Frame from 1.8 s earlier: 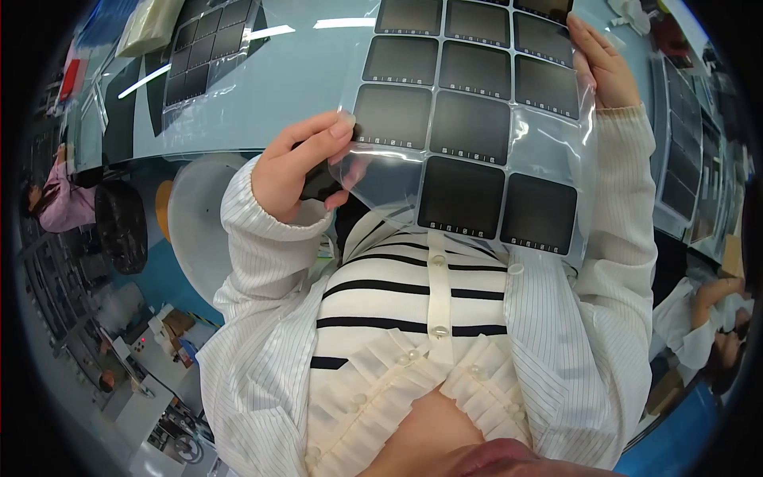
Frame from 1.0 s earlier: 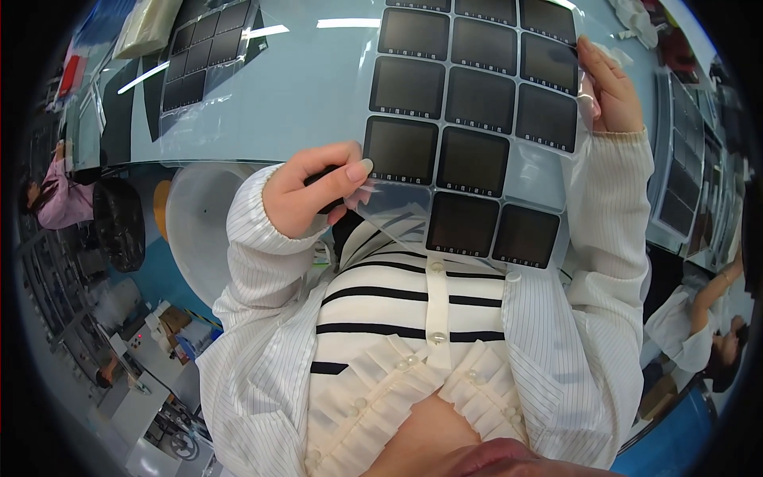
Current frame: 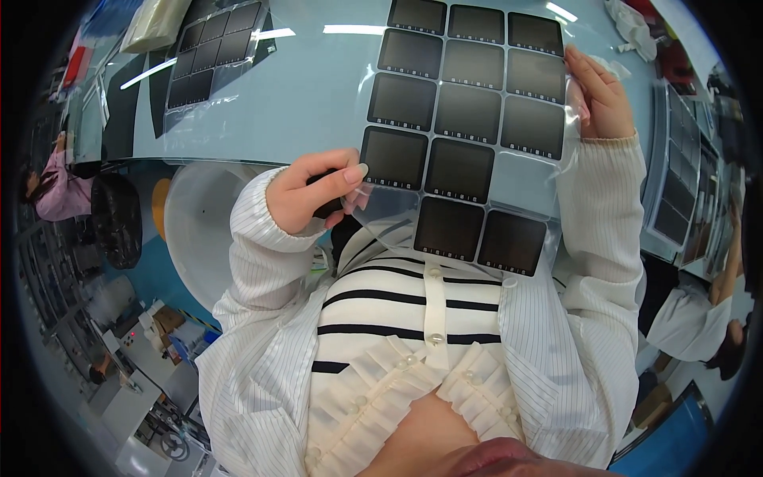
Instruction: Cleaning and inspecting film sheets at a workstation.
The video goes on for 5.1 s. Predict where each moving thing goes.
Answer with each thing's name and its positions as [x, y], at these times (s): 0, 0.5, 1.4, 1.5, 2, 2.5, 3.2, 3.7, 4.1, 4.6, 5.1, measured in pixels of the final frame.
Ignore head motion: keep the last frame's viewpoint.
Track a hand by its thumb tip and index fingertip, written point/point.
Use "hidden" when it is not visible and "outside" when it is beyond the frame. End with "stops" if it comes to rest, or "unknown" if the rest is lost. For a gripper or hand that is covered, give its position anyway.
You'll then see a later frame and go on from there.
clear film sheet with a large grid of black panels: [467, 117] [455, 115] [456, 138] [444, 149] [447, 103] [470, 94] [457, 72] stops
clear film sheet partly filled with black panels: [213, 54] [213, 54] [213, 54] [213, 54] [213, 54] [213, 54] [213, 54] [213, 54] [213, 54] [213, 54] [204, 66]
small stack of black panels: [325, 193] [322, 196] [336, 193] [325, 203] [295, 144] [300, 122] [164, 194] hidden hidden hidden hidden
black panel with white icons: [402, 101] [392, 104] [416, 190] [383, 203] [373, 126] [377, 124] [164, 191] hidden hidden hidden hidden
left hand: [358, 168]/[347, 198] [350, 171]/[353, 194] [395, 197]/[397, 193] [387, 219]/[394, 215] [351, 134]/[289, 65] [356, 129]/[351, 118] [150, 195]/[150, 165] [166, 172]/[191, 149] [145, 180]/[158, 171] [192, 109]/[165, 106] [192, 119]/[161, 114]
right hand: [577, 53]/[556, 47] [561, 46]/[541, 41] [529, 56]/[508, 47] [493, 58]/[477, 51] [531, 37]/[523, 28] [562, 41]/[560, 27] [541, 29]/[545, 20] [547, 30]/[544, 18] [542, 28]/[538, 18] [539, 28]/[533, 15] [557, 26]/[562, 23]

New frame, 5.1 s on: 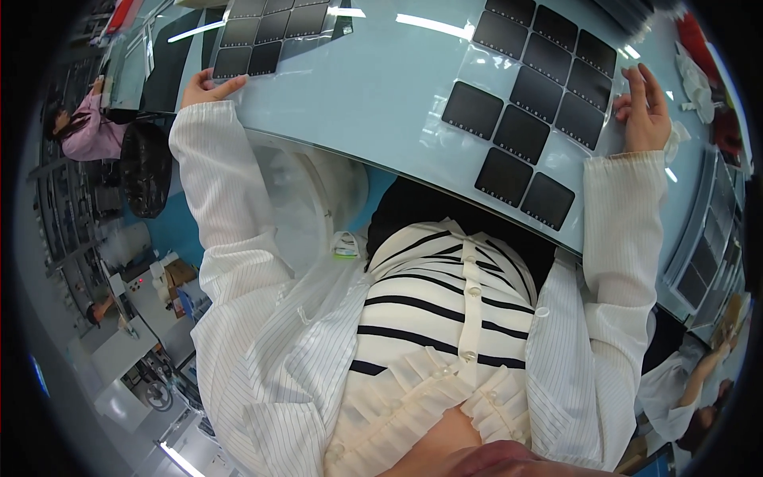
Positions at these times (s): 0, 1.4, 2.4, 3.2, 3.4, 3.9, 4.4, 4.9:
clear film sheet partly filled with black panels: [265, 33] [505, 168] [325, 211] [323, 193] [331, 190] [368, 203] [452, 173] [479, 220]
black panel with white icons: [231, 63] [552, 143] [494, 57] [473, 61] [476, 62] [477, 64] [486, 69] [486, 69]
black panel with white icons: [263, 58] [532, 5] [305, 155] [309, 152] [324, 148] [393, 161] [512, 178] [565, 205]
left hand: [244, 85]/[210, 74] [504, 197]/[550, 183] [227, 209]/[236, 166] [220, 213]/[222, 174] [224, 216]/[227, 176] [279, 216]/[298, 175] [446, 238]/[482, 223] [466, 233]/[506, 244]
right hand: [632, 72]/[634, 68] [544, 214]/[591, 126] [521, 74]/[526, 62] [484, 84]/[491, 70] [485, 83]/[492, 70] [491, 86]/[496, 70] [512, 297]/[548, 158] [609, 225]/[610, 218]

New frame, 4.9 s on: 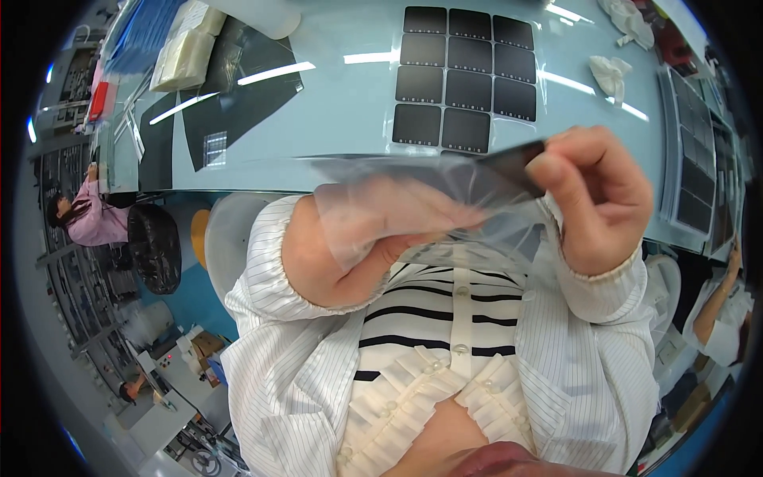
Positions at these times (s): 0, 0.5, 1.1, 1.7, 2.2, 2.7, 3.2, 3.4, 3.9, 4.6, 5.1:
clear film sheet partly filled with black panels: [429, 209] [342, 224] [312, 205] [310, 199] [315, 199] [317, 196] [314, 196] [315, 194] [324, 188] [458, 190] [436, 187]
black panel with white icons: [510, 173] [556, 118] [507, 136] [506, 134] [503, 133] [504, 132] [503, 132] [512, 130] [508, 132] hidden hidden
black panel with white icons: hidden hidden [246, 145] [251, 142] [253, 140] [255, 136] [255, 136] [256, 134] [270, 120] [490, 106] [456, 46]
left hand: [414, 219]/[446, 216] [289, 252]/[290, 241] [263, 298]/[268, 287] [273, 281]/[282, 259] [255, 251]/[262, 226] [252, 273]/[262, 252] [262, 265]/[278, 241] [281, 250]/[303, 222] [313, 233]/[341, 199] [384, 272]/[426, 258] [336, 247]/[357, 245]
right hand: [542, 170]/[541, 164] [580, 133]/[583, 126] [513, 157]/[519, 148] [513, 155]/[519, 146] [510, 155]/[518, 147] [511, 153]/[517, 145] [512, 152]/[517, 145] [518, 150]/[524, 145] [513, 154]/[518, 149] [496, 165]/[483, 72] [512, 22]/[488, 18]

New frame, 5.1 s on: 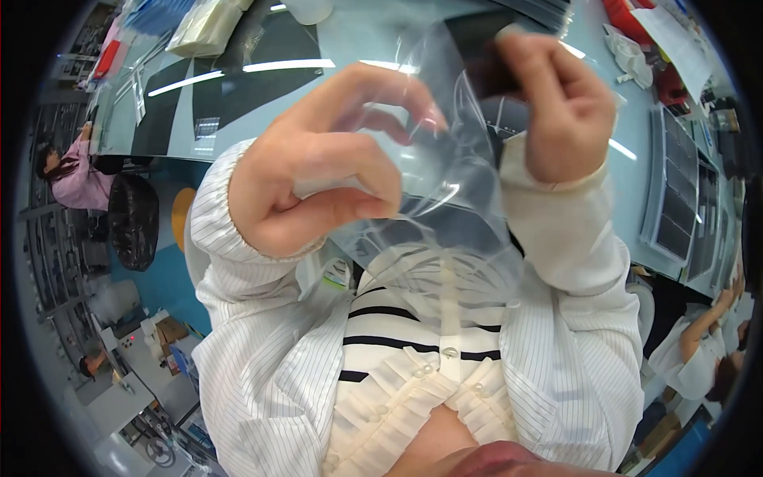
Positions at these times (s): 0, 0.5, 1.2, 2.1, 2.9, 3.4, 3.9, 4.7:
clear film sheet partly filled with black panels: [441, 179] [236, 150] [252, 93] [250, 78] stops
black panel with white icons: [483, 54] [473, 134] [405, 161] [403, 164] [414, 166] stops
white wiping cloth: [604, 105] [604, 105] [604, 105] [604, 105] [601, 104] [571, 84] [457, 103] [461, 88]
left hand: [350, 212]/[376, 210] [188, 171]/[193, 164] [210, 116]/[194, 98] [230, 102]/[234, 88] [361, 79]/[369, 71] [381, 87]/[386, 74] [390, 118]/[407, 85] [380, 105]/[388, 71]
right hand: [533, 42]/[512, 36] [488, 134]/[484, 124] [415, 186]/[422, 167] [424, 191]/[427, 168] [594, 104]/[610, 98] [565, 95]/[570, 78] [485, 81]/[482, 66] [483, 77]/[490, 64]

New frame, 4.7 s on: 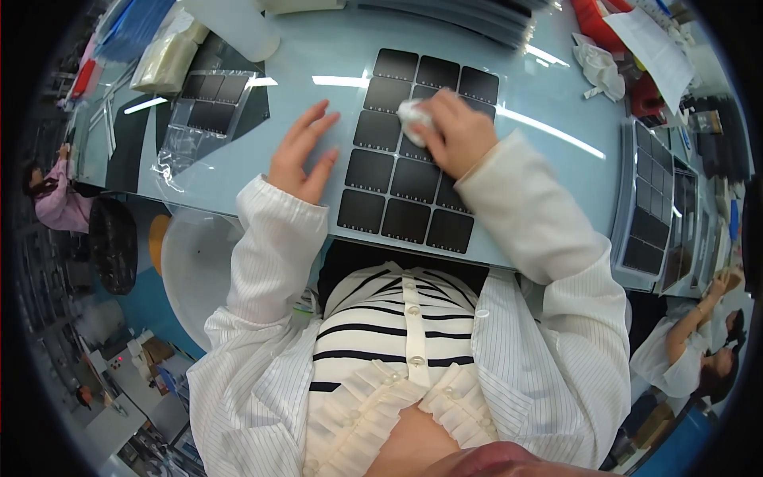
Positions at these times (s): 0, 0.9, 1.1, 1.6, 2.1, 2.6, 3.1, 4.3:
white wiping cloth: [415, 118] [506, 143] [510, 130] [447, 131] [445, 133] [460, 103] [412, 134] [395, 102]
translucent squeeze bottle: [236, 26] [259, 22] [315, 75] [326, 141] [301, 132] [340, 107] [271, 48] [259, 48]
left hand: [327, 146]/[333, 111] [304, 38]/[245, 1] [332, 104]/[300, 42] [324, 153]/[349, 103] [305, 129]/[352, 93] [331, 121]/[346, 64] [285, 6]/outside [333, 186]/[349, 150]
right hand: [438, 105]/[446, 91] [511, 136]/[509, 126] [524, 128]/[504, 122] [458, 128]/[435, 128] [459, 128]/[436, 128] [479, 98]/[451, 96] [433, 120]/[430, 102] [422, 105]/[419, 86]

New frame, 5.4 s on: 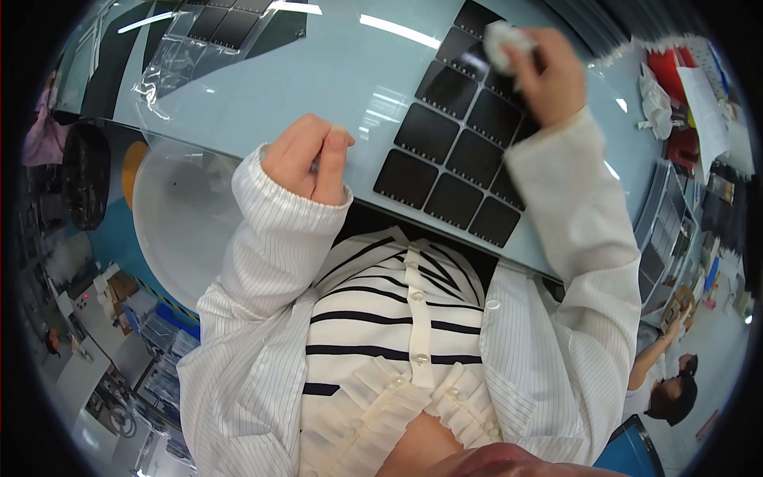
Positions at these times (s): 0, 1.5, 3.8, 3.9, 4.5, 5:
white wiping cloth: [505, 45] [464, 191] [482, 109] [514, 85] [612, 146] [621, 174]
left hand: [336, 132]/[339, 145] [333, 92]/[324, 128] [320, 106]/[313, 144] [321, 105]/[314, 144] [348, 113]/[357, 98] [353, 112]/[362, 88]
right hand: [497, 61]/[503, 46] [474, 194]/[488, 181] [493, 110]/[492, 88] [526, 95]/[530, 79] [603, 145]/[615, 135] [601, 208]/[602, 181]

